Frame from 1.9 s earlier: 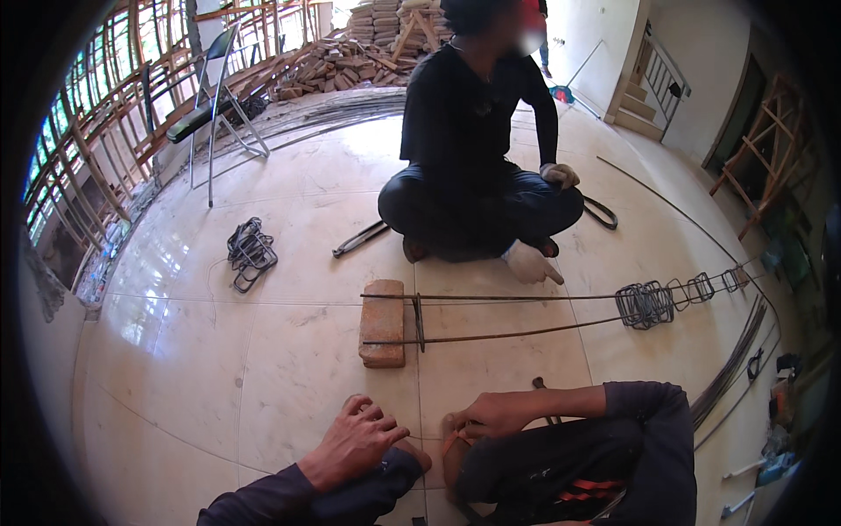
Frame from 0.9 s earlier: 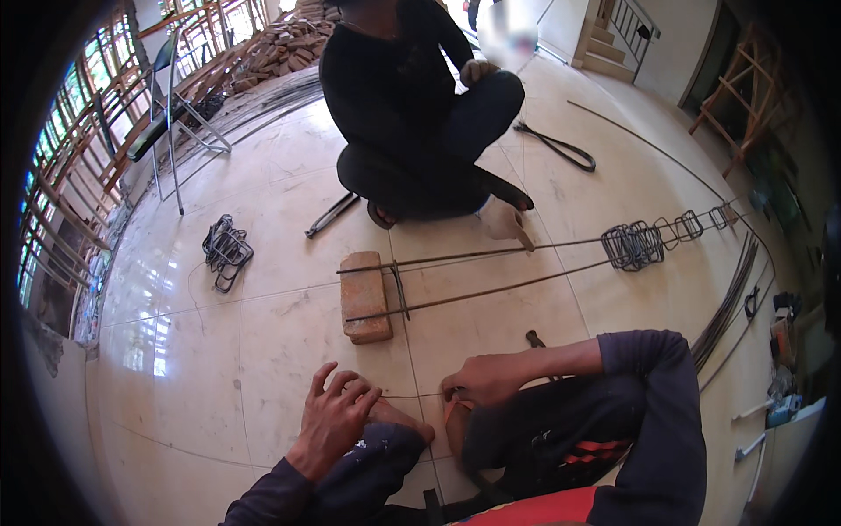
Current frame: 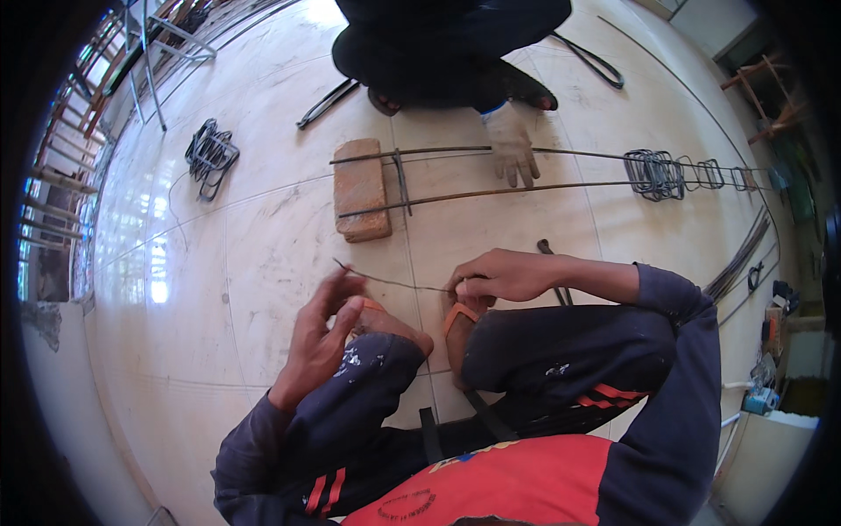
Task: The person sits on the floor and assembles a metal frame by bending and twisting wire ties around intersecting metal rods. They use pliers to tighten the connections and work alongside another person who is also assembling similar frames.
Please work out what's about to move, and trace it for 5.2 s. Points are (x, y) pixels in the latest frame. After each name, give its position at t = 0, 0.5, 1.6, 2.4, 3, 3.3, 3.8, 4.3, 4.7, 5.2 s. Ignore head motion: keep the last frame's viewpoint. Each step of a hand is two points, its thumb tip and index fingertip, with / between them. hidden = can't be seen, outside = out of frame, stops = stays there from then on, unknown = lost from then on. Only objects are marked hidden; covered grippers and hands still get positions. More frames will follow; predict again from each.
folded thin tie wire: (418, 287) (425, 319) (417, 324) (437, 290) (471, 295) (463, 293) (451, 286) (451, 288) (462, 281) (481, 157)
left hand: (355, 299)/(353, 269) (357, 296)/(372, 298) (375, 305)/(393, 308) (401, 253)/(408, 266) (392, 234)/(391, 222) (391, 215)/(386, 205) (404, 206)/(396, 206) stops
right hand: (462, 289)/(461, 297) (468, 311)/(455, 291) (458, 338)/(445, 332) (489, 310)/(470, 316) (463, 285)/(449, 282) (442, 277)/(433, 277) (426, 256)/(417, 256) (426, 256)/(418, 254) (428, 244)/(424, 242) (424, 182)/(426, 178)

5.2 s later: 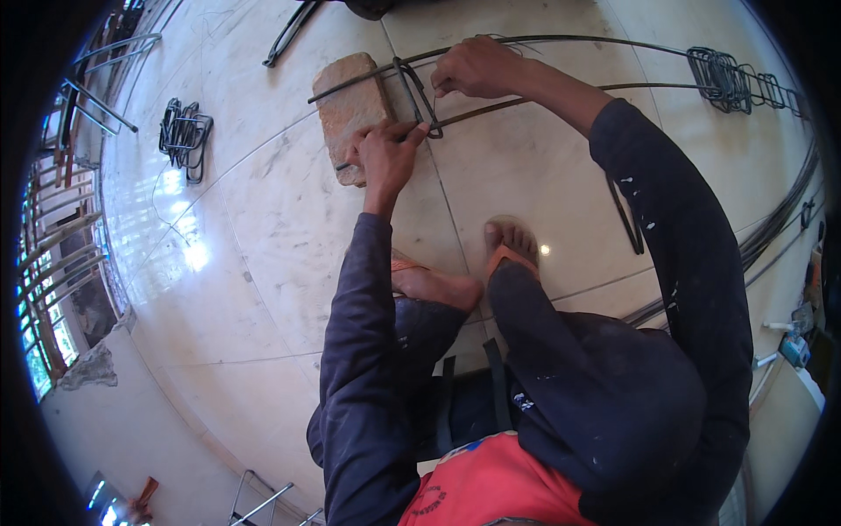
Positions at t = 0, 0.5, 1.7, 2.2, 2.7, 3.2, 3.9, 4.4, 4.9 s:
folded thin tie wire: (515, 53) (493, 69) (472, 84) (486, 134) (500, 193) (491, 198) (467, 181) (452, 154) (421, 139)
left hand: (426, 130)/(412, 129) (431, 135)/(413, 130) (431, 136)/(416, 131) (433, 136)/(418, 129) (433, 132)/(418, 126) (434, 138)/(418, 129) (433, 145)/(422, 128) stops
right hand: (443, 94)/(444, 87) (442, 98)/(432, 77) (471, 145)/(451, 111) (464, 170)/(451, 153) (456, 159)/(439, 137) (455, 163)/(441, 150) (449, 150)/(437, 152) (437, 127)/(440, 117) (440, 139)/(450, 135)

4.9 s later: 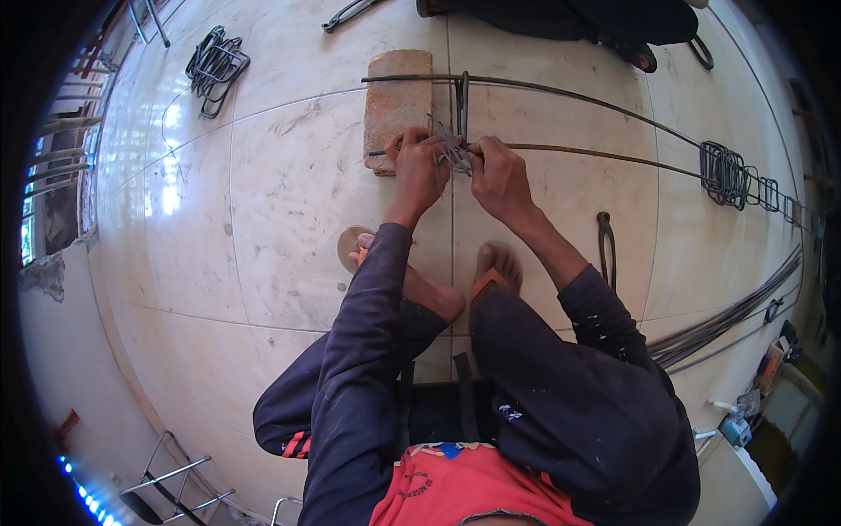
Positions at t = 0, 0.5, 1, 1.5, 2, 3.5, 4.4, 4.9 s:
folded thin tie wire: (451, 149) (497, 137) (523, 155) (514, 190) (498, 216) (468, 234) (462, 232) (458, 232)
black long-handled pliers: (607, 249) (607, 249) (607, 249) (607, 249) (607, 249) (494, 210) (493, 209) (486, 207)
left hand: (453, 157)/(456, 145) (463, 153)/(468, 147) (437, 149)/(438, 139) (427, 150)/(436, 151) (455, 158)/(476, 161) (471, 186)/(469, 159) (469, 187)/(466, 174) (460, 189)/(462, 175)
right hand: (470, 154)/(478, 154) (462, 161)/(467, 162) (457, 146)/(462, 165) (465, 153)/(461, 161) (596, 267)/(627, 251) (503, 241)/(501, 233) (519, 248)/(504, 208) (491, 236)/(494, 209)

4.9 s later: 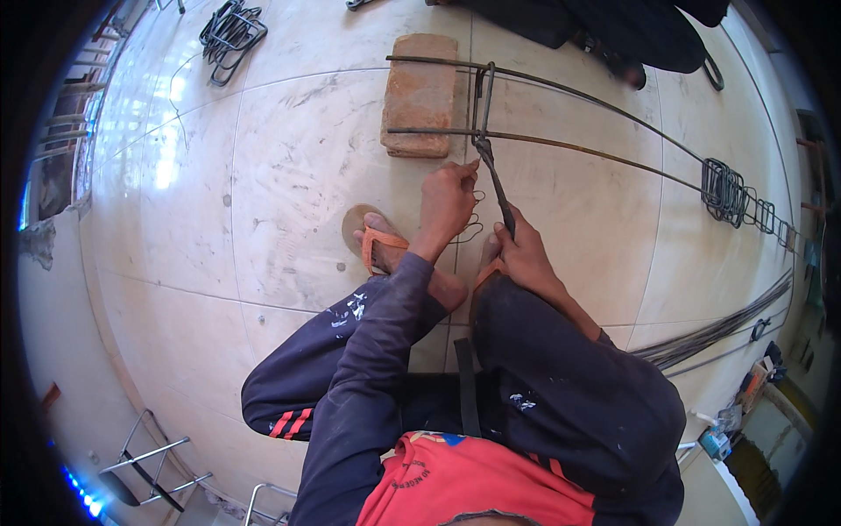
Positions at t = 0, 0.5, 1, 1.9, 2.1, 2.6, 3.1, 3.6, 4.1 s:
black long-handled pliers: (501, 195) (504, 189) (504, 187) (509, 198) (527, 204) (523, 217) stops
left hand: (473, 176)/(475, 163) (489, 106)/(472, 109) (488, 104)/(475, 109) (489, 105)/(475, 107) (487, 99)/(474, 90) (332, 164)/(329, 162) (352, 170)/(352, 169) stops
right hand: (499, 226)/(504, 200) (510, 223)/(508, 202) (511, 227)/(509, 204) (504, 231)/(505, 199) (516, 233)/(522, 207) (511, 239)/(515, 221) (506, 245)/(514, 229) stops

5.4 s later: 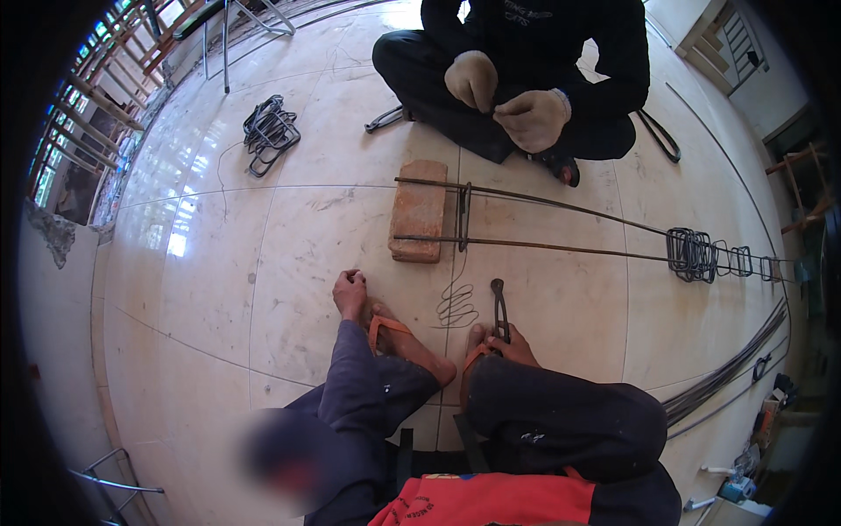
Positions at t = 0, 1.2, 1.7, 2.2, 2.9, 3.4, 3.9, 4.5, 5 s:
left hand: (357, 273)/(356, 273) (385, 420)/(375, 376) (358, 469)/(310, 435) (177, 391)/(110, 348) (371, 280)/(368, 277) stops

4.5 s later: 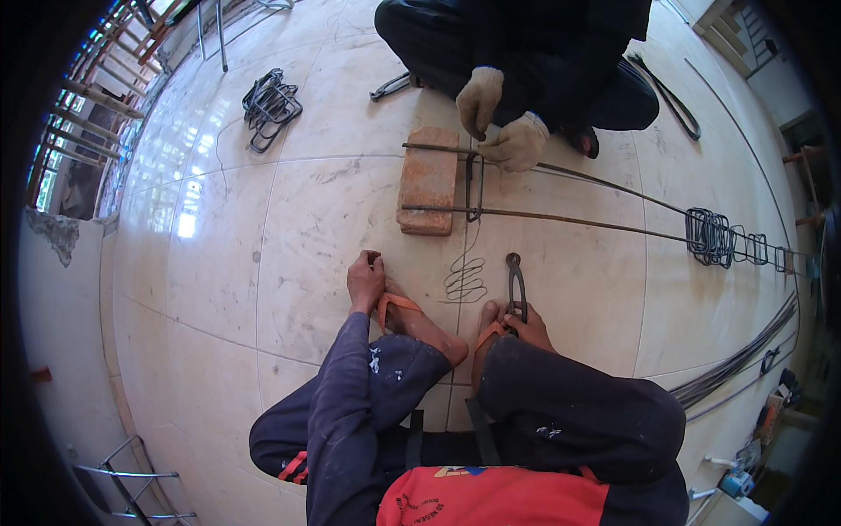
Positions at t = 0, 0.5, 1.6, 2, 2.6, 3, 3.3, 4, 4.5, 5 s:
folded thin tie wire: (464, 279) (464, 279) (464, 279) (475, 281) (473, 281) (476, 283) stops
black long-handled pliers: (516, 288) (515, 288) (512, 285) (518, 283) (523, 291) (519, 270) (513, 264) stops
left hand: (378, 258)/(376, 255) (379, 259)/(377, 257) (447, 232)/(443, 228) (486, 223)/(472, 211) (483, 220)/(478, 212) (482, 231)/(473, 213) (483, 233)/(476, 217) (485, 238)/(476, 220) (486, 238)/(483, 229) (485, 239)/(484, 230)
right hand: (507, 317)/(510, 308) (507, 318)/(509, 308) (515, 316)/(516, 304) (517, 315)/(520, 312) (528, 325)/(531, 318) (526, 303)/(525, 295) (519, 293)/(517, 284) (513, 275)/(514, 274) stops

